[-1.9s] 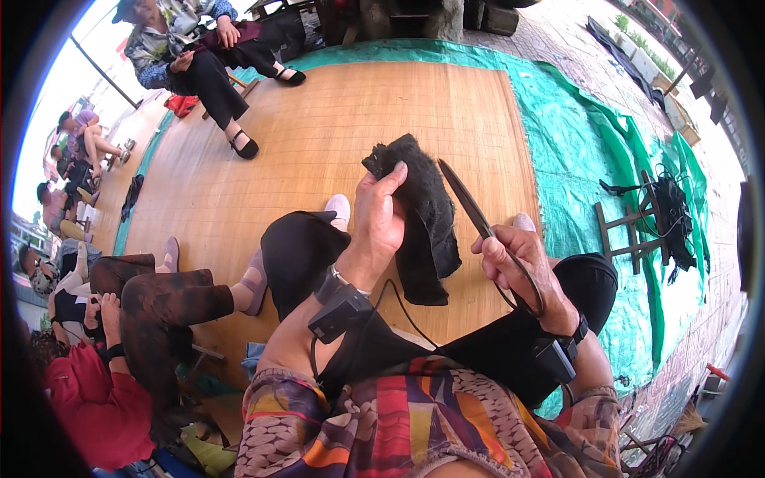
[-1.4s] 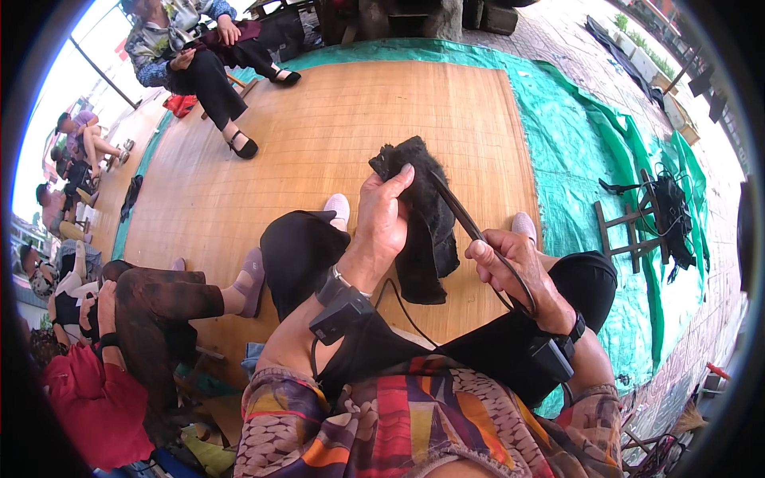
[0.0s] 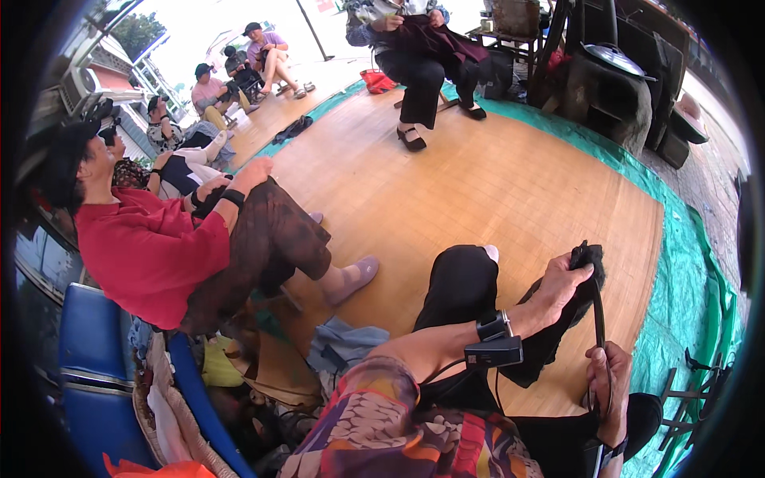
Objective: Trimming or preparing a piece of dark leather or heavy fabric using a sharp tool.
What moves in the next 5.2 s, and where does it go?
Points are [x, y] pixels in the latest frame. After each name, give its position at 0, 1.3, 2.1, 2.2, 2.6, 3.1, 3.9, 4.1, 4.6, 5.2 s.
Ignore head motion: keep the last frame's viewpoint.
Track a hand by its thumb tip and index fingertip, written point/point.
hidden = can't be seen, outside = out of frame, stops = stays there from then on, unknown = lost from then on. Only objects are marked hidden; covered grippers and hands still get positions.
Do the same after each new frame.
large black scissors: [601, 343] [606, 326] [607, 329] [618, 325] [609, 330] [609, 327] [612, 327] [631, 324] [609, 329] [606, 329]
right hand: [600, 348]/[593, 361] [601, 330]/[597, 344] [605, 332]/[599, 345] [615, 329]/[606, 339] [604, 331]/[602, 350] [604, 331]/[600, 349] [608, 332]/[602, 343] [627, 329]/[616, 336] [606, 331]/[601, 348] [601, 332]/[598, 349]

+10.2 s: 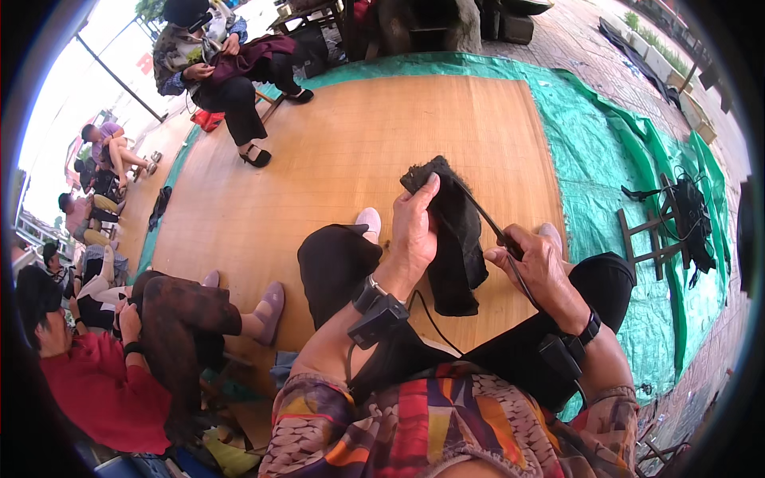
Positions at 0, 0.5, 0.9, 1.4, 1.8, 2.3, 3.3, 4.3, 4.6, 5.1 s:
large black scissors: [502, 238] [508, 239] [517, 228] [517, 230] [510, 239] [510, 239] [507, 239] [516, 238] [503, 244] [509, 242]
left hand: [435, 177]/[443, 175] [432, 178]/[443, 176] [428, 177]/[440, 176] [425, 177]/[440, 175] [429, 179]/[445, 176] [419, 174]/[439, 167] unknown
right hand: [487, 253]/[510, 244] [494, 248]/[515, 248] [501, 240]/[520, 244] [501, 242]/[520, 246] [496, 245]/[514, 251] [496, 248]/[513, 253] [493, 245]/[511, 257] [505, 245]/[514, 256] [501, 250]/[506, 275] [511, 244]/[507, 266]

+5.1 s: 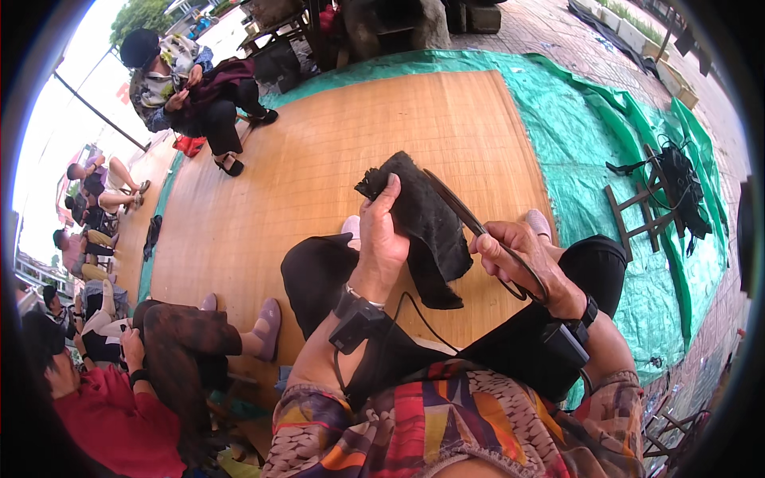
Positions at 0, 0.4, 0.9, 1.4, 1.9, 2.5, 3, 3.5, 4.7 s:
large black scissors: [480, 233] [477, 231] [500, 210] [482, 225] [479, 230] [479, 230] [496, 211] [476, 231] [496, 214]
left hand: [396, 175]/[402, 172] [403, 179]/[408, 175] [399, 177]/[407, 173] [404, 181]/[409, 178] [399, 183]/[407, 176] [401, 179]/[411, 176] [404, 181]/[405, 176] [409, 185]/[410, 181] [402, 181]/[404, 178]
right hand: [481, 235]/[483, 258] [480, 232]/[479, 261] [507, 216]/[490, 236] [486, 226]/[479, 253] [482, 231]/[482, 259] [480, 233]/[479, 259] [503, 215]/[490, 241] [475, 233]/[480, 259] [494, 226]/[487, 244]

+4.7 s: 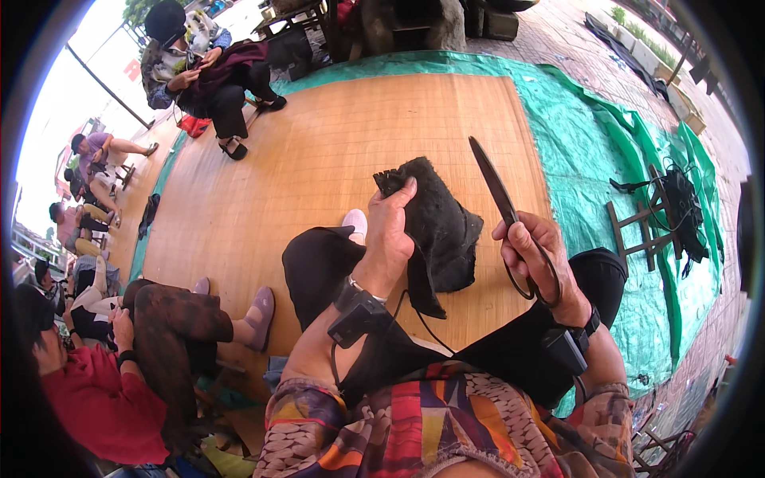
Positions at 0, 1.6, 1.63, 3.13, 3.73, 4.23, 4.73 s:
large black scissors: [510, 219] [504, 222] [498, 227] [486, 236] [485, 236] [486, 238] [499, 228]
right hand: [509, 230]/[498, 247] [506, 230]/[500, 249] [497, 234]/[495, 252] [481, 241]/[487, 256] [478, 244]/[484, 257] [475, 247]/[486, 257] [491, 239]/[490, 251]

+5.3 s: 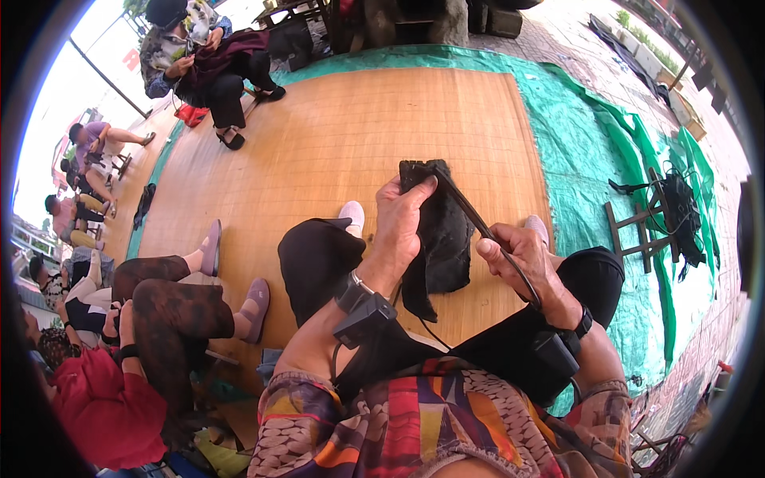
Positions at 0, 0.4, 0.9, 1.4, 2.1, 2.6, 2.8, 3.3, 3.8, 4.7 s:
large black scissors: [485, 233] [493, 230] [486, 231] [484, 232] [485, 230] [479, 228] [486, 227] [493, 221] stops
left hand: [432, 177]/[433, 173] [425, 172]/[429, 169] [418, 167]/[423, 169] [418, 166]/[423, 169] [426, 170]/[435, 171] [427, 172]/[438, 173] [433, 169]/[444, 170] stops
right hand: [477, 242]/[489, 254] [486, 240]/[487, 247] [475, 244]/[487, 256] [474, 241]/[486, 254] [478, 243]/[490, 253] [476, 240]/[493, 257] [483, 238]/[493, 253] [493, 227]/[494, 238] stops

